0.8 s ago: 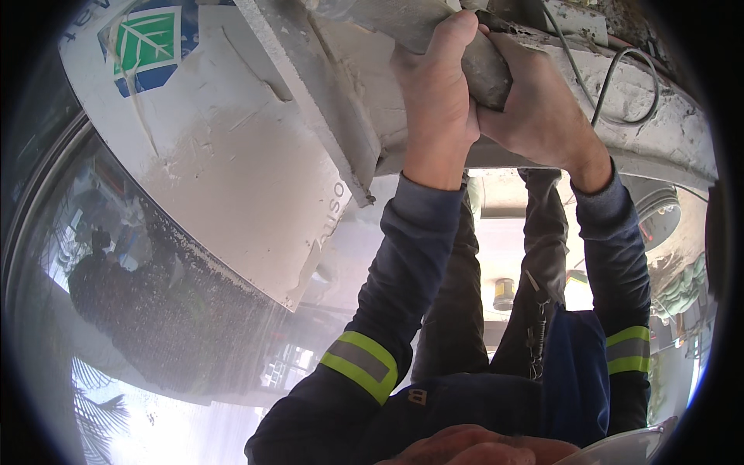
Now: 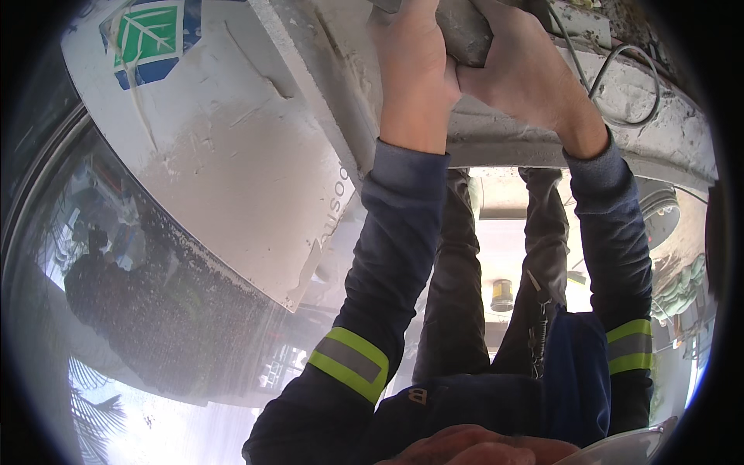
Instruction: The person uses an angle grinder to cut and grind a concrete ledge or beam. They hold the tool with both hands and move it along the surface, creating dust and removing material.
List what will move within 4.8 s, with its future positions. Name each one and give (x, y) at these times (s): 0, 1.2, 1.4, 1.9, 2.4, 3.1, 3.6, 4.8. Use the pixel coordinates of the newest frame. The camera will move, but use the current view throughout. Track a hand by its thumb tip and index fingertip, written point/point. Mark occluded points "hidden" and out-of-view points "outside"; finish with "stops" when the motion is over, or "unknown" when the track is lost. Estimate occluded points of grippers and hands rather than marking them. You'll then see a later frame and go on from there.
dusty grey angle grinder: (451, 16) (456, 17) (458, 21) (421, 11) outside (422, 13) outside outside
left hand: outside outside outside (468, 17)/(468, 12) outside (473, 23)/(467, 15) outside outside
right hand: (447, 60)/(456, 19) (461, 68)/(462, 13) (464, 73)/(464, 17) (481, 99)/(493, 59) (469, 61)/(474, 18) (480, 102)/(491, 63) (467, 80)/(479, 45) (460, 74)/(474, 43)

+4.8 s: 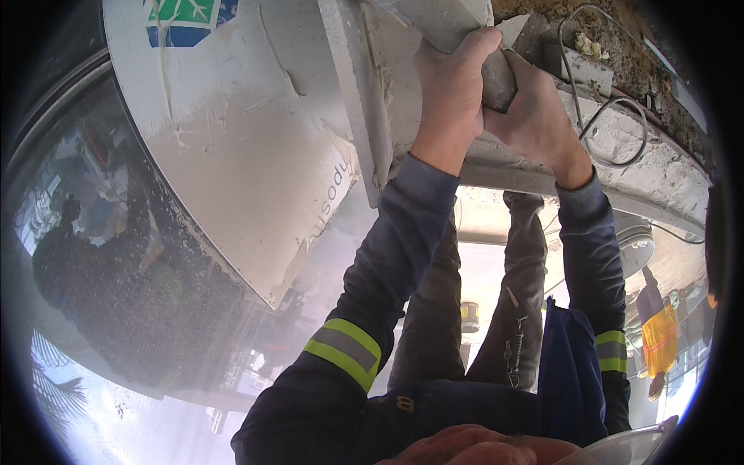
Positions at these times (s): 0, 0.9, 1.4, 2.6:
dusty grey angle grinder: (449, 22) (453, 38) (447, 30) (448, 34)
left hand: (489, 35)/(476, 22) (501, 57)/(485, 41) (492, 45)/(476, 28) (495, 53)/(478, 33)
right hand: (478, 104)/(494, 78) (485, 123)/(494, 79) (479, 113)/(490, 77) (480, 119)/(488, 75)

